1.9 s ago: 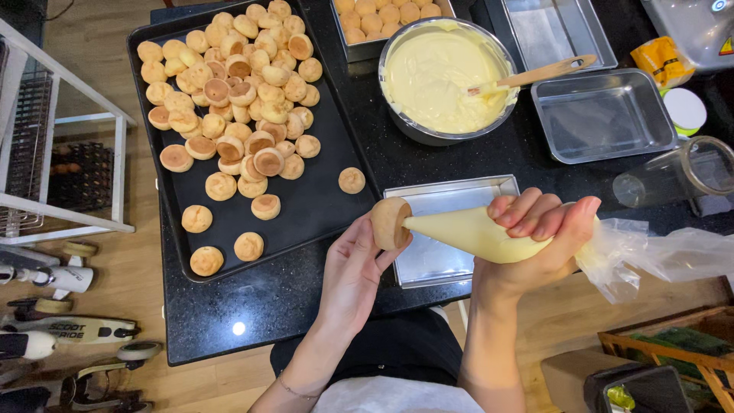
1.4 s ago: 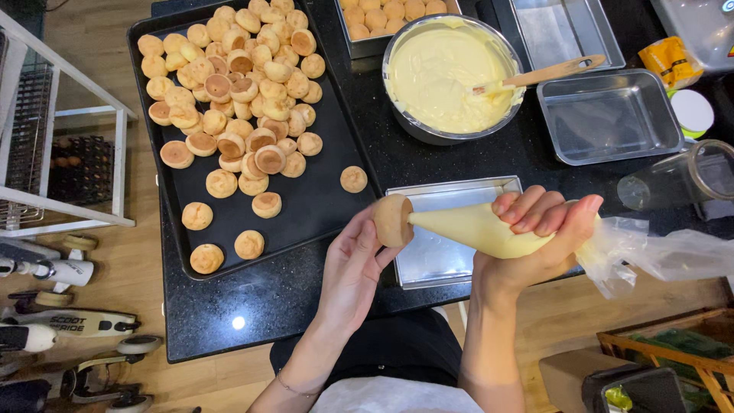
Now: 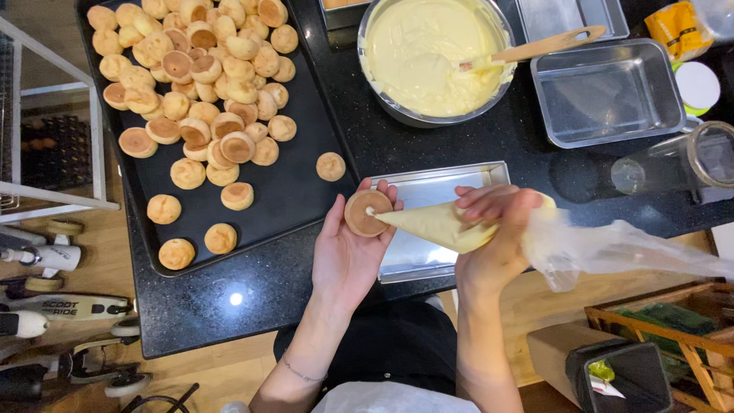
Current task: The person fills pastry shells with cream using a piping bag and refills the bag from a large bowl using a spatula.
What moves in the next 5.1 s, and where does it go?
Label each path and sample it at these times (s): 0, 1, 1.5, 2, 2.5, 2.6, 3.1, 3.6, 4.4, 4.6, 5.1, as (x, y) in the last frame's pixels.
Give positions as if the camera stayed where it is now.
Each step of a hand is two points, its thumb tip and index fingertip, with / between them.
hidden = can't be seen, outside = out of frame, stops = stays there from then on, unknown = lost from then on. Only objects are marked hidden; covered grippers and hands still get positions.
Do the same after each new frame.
piping bag of cream: (470, 225) (524, 225) (484, 201) (451, 241) (448, 267) (448, 266) (448, 254) (462, 246) (463, 239) (463, 233) (460, 233)
round pastry shell: (368, 213) (377, 200) stops
round pastry shell: (282, 128) (282, 128) (301, 144) (345, 216) (355, 236) (355, 238) (349, 231) (349, 233) (353, 233) stops
left hand: (339, 198)/(368, 182) (322, 155)/(321, 144) (300, 144)/(299, 140) (325, 222)/(341, 211) (342, 241)/(350, 218) (340, 243)/(349, 215) (337, 241)/(344, 206) (349, 246)/(341, 209) (375, 270)/(351, 210) (379, 262)/(352, 208) (381, 267)/(352, 206)
right hand: (525, 198)/(495, 217) (611, 197)/(567, 211) (565, 175)/(526, 182) (560, 264)/(501, 239) (572, 301)/(502, 274) (573, 299)/(504, 273) (570, 265)/(507, 254) (585, 240)/(518, 241) (584, 226)/(524, 226) (580, 215)/(523, 216) (570, 213)/(516, 214)

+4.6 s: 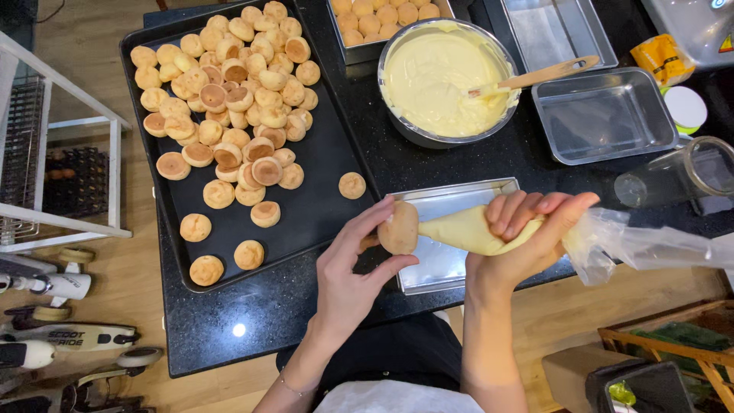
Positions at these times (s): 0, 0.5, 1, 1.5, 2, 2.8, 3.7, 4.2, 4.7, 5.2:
piping bag of cream: (491, 229) (487, 230) (484, 228) (486, 226) (477, 223) (558, 230) (378, 221) (418, 199) (450, 177) (445, 171)
round pastry shell: (398, 227) (394, 226) (391, 224) (393, 224) (379, 211) (405, 242) (411, 247) stops
left hand: (414, 258)/(390, 208) (415, 263)/(388, 207) (409, 258)/(386, 202) (408, 258)/(388, 203) (372, 221)/(376, 189) (402, 242)/(425, 225) (346, 43)/(365, 37) (340, 107)/(370, 90) (242, 125)/(237, 103) (225, 127)/(217, 122)
right hand: (598, 207)/(545, 211) (588, 206)/(538, 211) (588, 206)/(538, 208) (590, 200)/(537, 203) (549, 190)/(512, 205) (667, 209)/(611, 218) (377, 188)/(361, 236) (424, 174)/(429, 127) (478, 134)/(451, 151) (477, 132)/(448, 144)

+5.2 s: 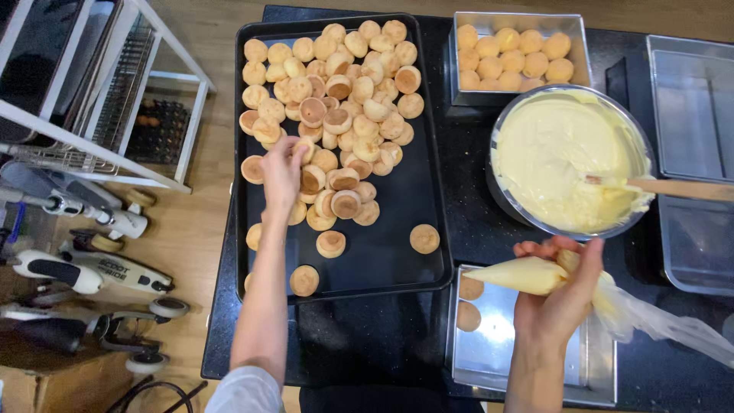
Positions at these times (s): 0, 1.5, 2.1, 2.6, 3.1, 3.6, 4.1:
piping bag of cream: (548, 275) outside outside outside outside outside outside
round pastry shell: (302, 150) (498, 354) (504, 359) stops
left hand: (308, 145)/(301, 137) (475, 348)/(479, 315) (465, 335)/(497, 312) (469, 326)/(501, 315) (495, 337)/(505, 320) (494, 341)/(508, 309) (504, 346)/(514, 316)
right hand: (605, 247)/(560, 246) outside outside/(600, 402) outside/(571, 412) outside/(554, 410) outside/(549, 403) outside/(564, 399)

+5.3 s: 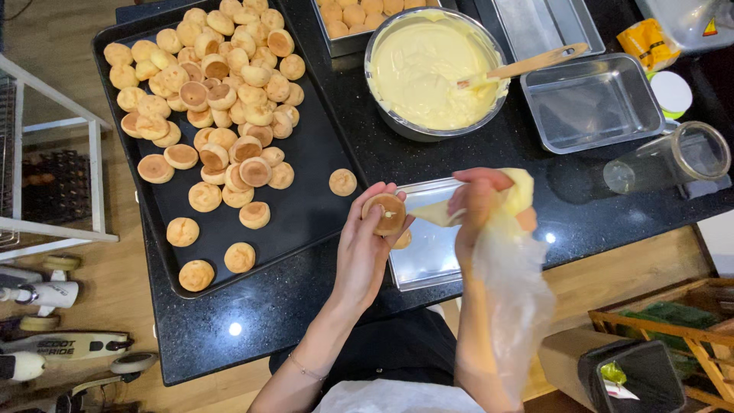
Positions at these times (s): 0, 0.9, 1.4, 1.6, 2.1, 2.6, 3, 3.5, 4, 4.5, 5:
piping bag of cream: (499, 206) (629, 229) (623, 194) (616, 188) (655, 195) (659, 247) (621, 259) (481, 193) (410, 160) outside (689, 93)
round pastry shell: (384, 213) (366, 100) (360, 53) (365, 49) (360, 82) (431, 243) (341, 326) stops
shallow rectangular metal pan: (450, 231) (450, 231) (450, 231) (450, 231) (450, 231) (450, 231) (450, 231) (450, 231) (450, 231) (450, 231) (445, 266)
left hand: (373, 204)/(385, 185) (361, 104)/(349, 86) (357, 58)/(354, 50) (363, 57)/(356, 47) (341, 82)/(349, 77) (429, 264)/(419, 240) (429, 247)/(414, 241) (431, 253)/(427, 201) (460, 59)/(444, 145) (488, 151)/(489, 123) (427, 226)/(426, 220)
right hand: (478, 177)/(468, 180) (630, 196)/(599, 201) (620, 163)/(593, 170) (612, 155)/(586, 163) (670, 157)/(633, 167) (670, 209)/(632, 217) (638, 227)/(654, 214) (449, 212)/(482, 155) (384, 164)/(377, 192) outside/(711, 66) (670, 122)/(661, 128)

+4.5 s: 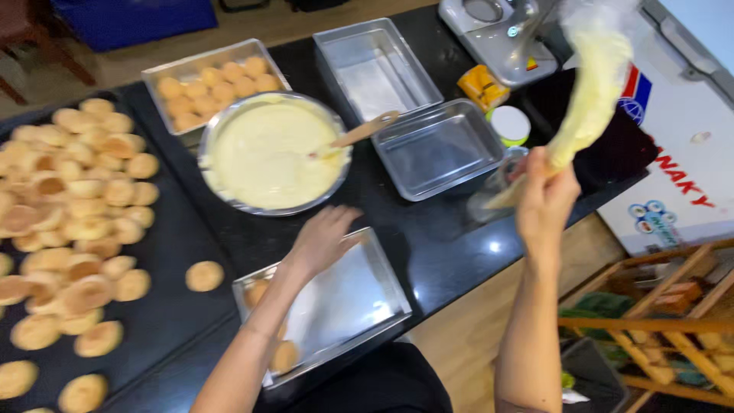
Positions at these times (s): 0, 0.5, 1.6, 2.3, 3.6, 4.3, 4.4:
piping bag of cream: (577, 126) (553, 157) (373, 210) (365, 247) (355, 261) (368, 262) (367, 259)
shallow rectangular metal pan: (323, 305) (330, 364) (236, 404) stops
tall clear glass jar: (499, 189) (499, 189) (499, 189) (499, 189) (358, 269) (372, 273) (372, 270)
wooden-handled spatula: (356, 134) (356, 134) (356, 134) (356, 134) (356, 134) (375, 147) (375, 136)
left hand: (362, 239)/(361, 210) (328, 310)/(329, 303) (383, 227)/(364, 213) (332, 277)/(332, 271) (306, 278)/(320, 267) (379, 262)/(348, 252) (379, 261)/(341, 252)
right hand: (537, 149)/(527, 158) (541, 186)/(538, 190) (393, 203)/(386, 193) (418, 174)/(400, 190) (393, 222)/(377, 229) (382, 141)/(387, 134) (380, 135)/(403, 125)

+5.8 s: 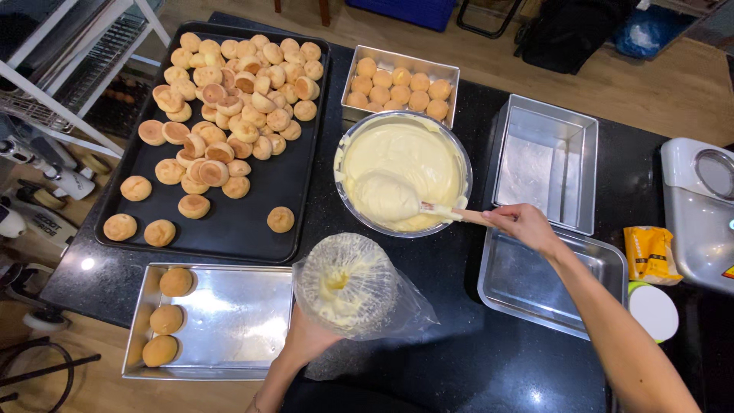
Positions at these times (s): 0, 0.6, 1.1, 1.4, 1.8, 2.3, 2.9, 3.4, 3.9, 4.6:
piping bag of cream: (350, 287) (345, 263) (373, 262) (377, 262) (366, 244) (312, 241) (305, 277) (314, 282) (314, 286) (345, 252)
tall clear glass jar: (342, 293) (339, 268) (364, 266) (371, 263) (361, 248) (309, 245) (296, 282) (305, 287) (308, 292) (340, 256)
wooden-handled spatula: (456, 213) (473, 170) (527, 177) (500, 188) (392, 259) (486, 210) (468, 189) (456, 214) (433, 220) (489, 158)
left hand: (361, 330)/(337, 278) (355, 305)/(336, 253) (369, 292)/(353, 218) (376, 297)/(360, 222) (376, 291)/(350, 229) (333, 284)/(310, 245) (311, 315)/(296, 278) (320, 321)/(303, 280) (324, 330)/(302, 284) (345, 301)/(334, 243)
right hand: (483, 217)/(487, 221) (519, 183)/(516, 190) (620, 165)/(627, 153) (561, 181)/(597, 142) (437, 269)/(459, 249) (556, 219)/(590, 185) (485, 183)/(514, 174) (481, 212)/(492, 209) (467, 226)/(470, 233) (542, 175)/(539, 186)

